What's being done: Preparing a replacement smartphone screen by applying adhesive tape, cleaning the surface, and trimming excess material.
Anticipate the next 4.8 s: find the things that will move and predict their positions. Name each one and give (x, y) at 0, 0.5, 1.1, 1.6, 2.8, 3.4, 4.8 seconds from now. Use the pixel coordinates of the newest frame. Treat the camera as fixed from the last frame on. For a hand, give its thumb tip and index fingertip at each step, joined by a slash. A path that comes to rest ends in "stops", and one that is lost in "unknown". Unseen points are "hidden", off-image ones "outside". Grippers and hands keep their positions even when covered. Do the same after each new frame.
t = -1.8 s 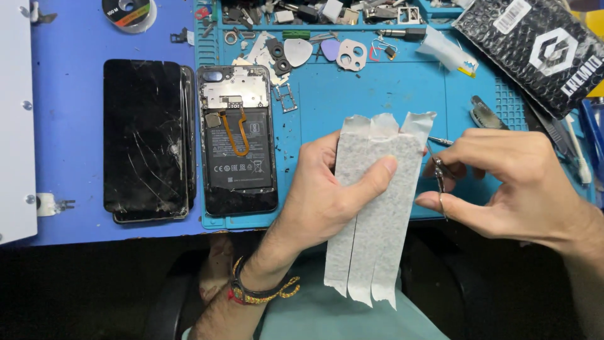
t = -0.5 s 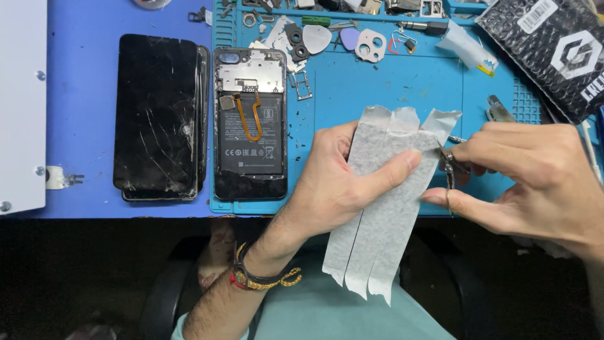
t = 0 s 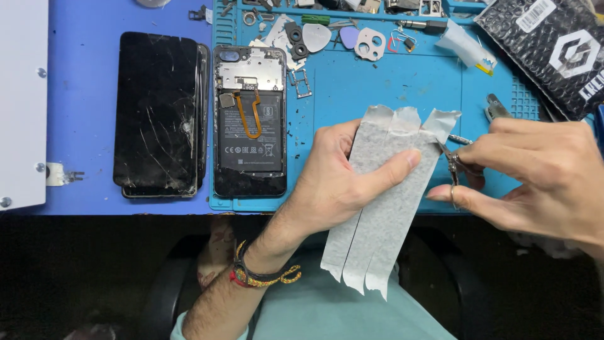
small metal scissors: (452, 165) (447, 170) (445, 165) (456, 173) (463, 173) (460, 166) (467, 156)
left hand: (413, 156)/(400, 160) (412, 158)/(394, 165) (412, 158)/(401, 159) (417, 164)/(407, 161) (418, 166)/(411, 166) (421, 169)/(420, 163) (421, 173)/(418, 167)
right hand: (430, 196)/(460, 164) (422, 202)/(456, 166) (423, 195)/(453, 163) (438, 208)/(458, 166) (450, 212)/(462, 165) (447, 202)/(490, 167) (471, 194)/(496, 157)

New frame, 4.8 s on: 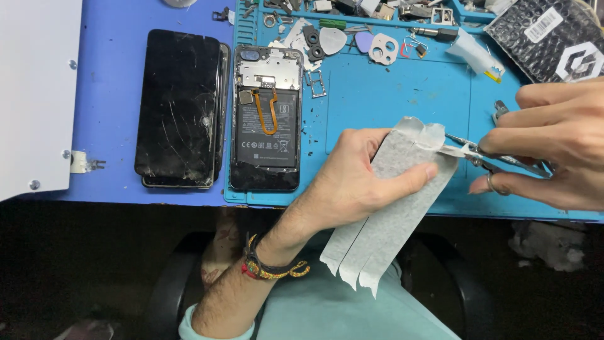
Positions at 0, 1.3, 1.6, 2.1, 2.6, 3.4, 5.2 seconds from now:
tape-covered phone screen: (390, 205) (391, 208) (390, 206) (393, 195) (399, 196) (402, 201) (394, 210)
small metal scissors: (475, 157) (474, 160) (489, 148) (458, 163) (452, 162) stops
small scrap of white tape: hidden (465, 146) (490, 123) (461, 125) (458, 129) (453, 137) hidden
left hand: (431, 170)/(428, 165) (436, 177)/(410, 184) (433, 170)/(431, 164) (425, 145)/(433, 131) (431, 149)/(435, 135) (443, 157)/(450, 144) (435, 163)/(414, 171)
right hand: (477, 195)/(502, 159) (474, 186)/(519, 163) (503, 196)/(498, 139) (490, 187)/(448, 140) (462, 165)/(456, 152) (460, 148)/(466, 113) unknown

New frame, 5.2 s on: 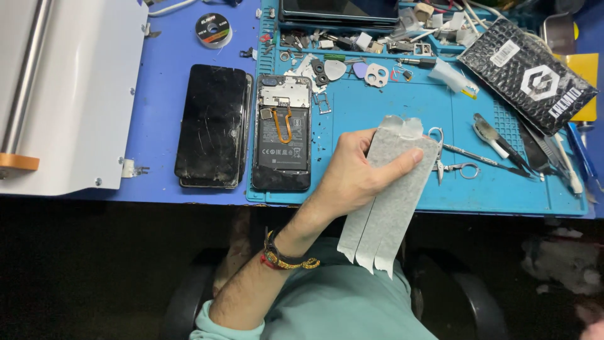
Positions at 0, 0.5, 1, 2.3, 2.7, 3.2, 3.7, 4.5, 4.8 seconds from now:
small metal scissors: (441, 165) (441, 165) (441, 165) (448, 169) (453, 180) (474, 179) (457, 178) stops
left hand: (418, 154)/(403, 163) (423, 154)/(417, 156) (418, 149)/(418, 146) (418, 147)/(426, 140) (408, 141)/(421, 135) (424, 160)/(418, 163) (429, 172)/(424, 176) stops

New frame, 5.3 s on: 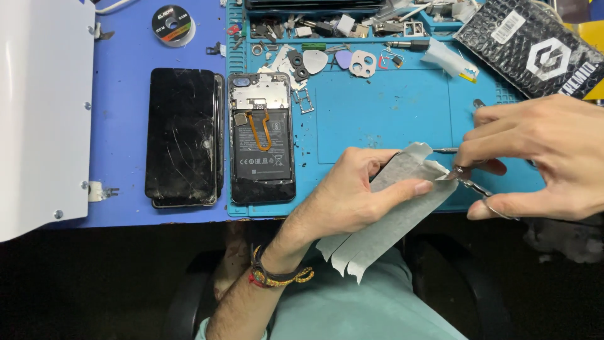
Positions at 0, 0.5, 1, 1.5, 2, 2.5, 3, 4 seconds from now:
small metal scissors: (462, 177) (482, 179) (472, 180) (450, 173) (454, 169) (488, 144) (470, 180) (449, 169)
left hand: (429, 187)/(425, 190) (427, 180)/(409, 193) (428, 182)/(422, 190) (426, 182)/(421, 186) (426, 182)/(403, 195) (427, 191)/(408, 204) (428, 184)/(415, 195) (424, 185)/(386, 195)
right hand: (472, 217)/(471, 188) (490, 217)/(498, 200) (481, 218)/(503, 200) (458, 211)/(469, 193) (468, 203)/(468, 181) (482, 186)/(473, 154) (483, 218)/(481, 205) (463, 208)/(459, 188)

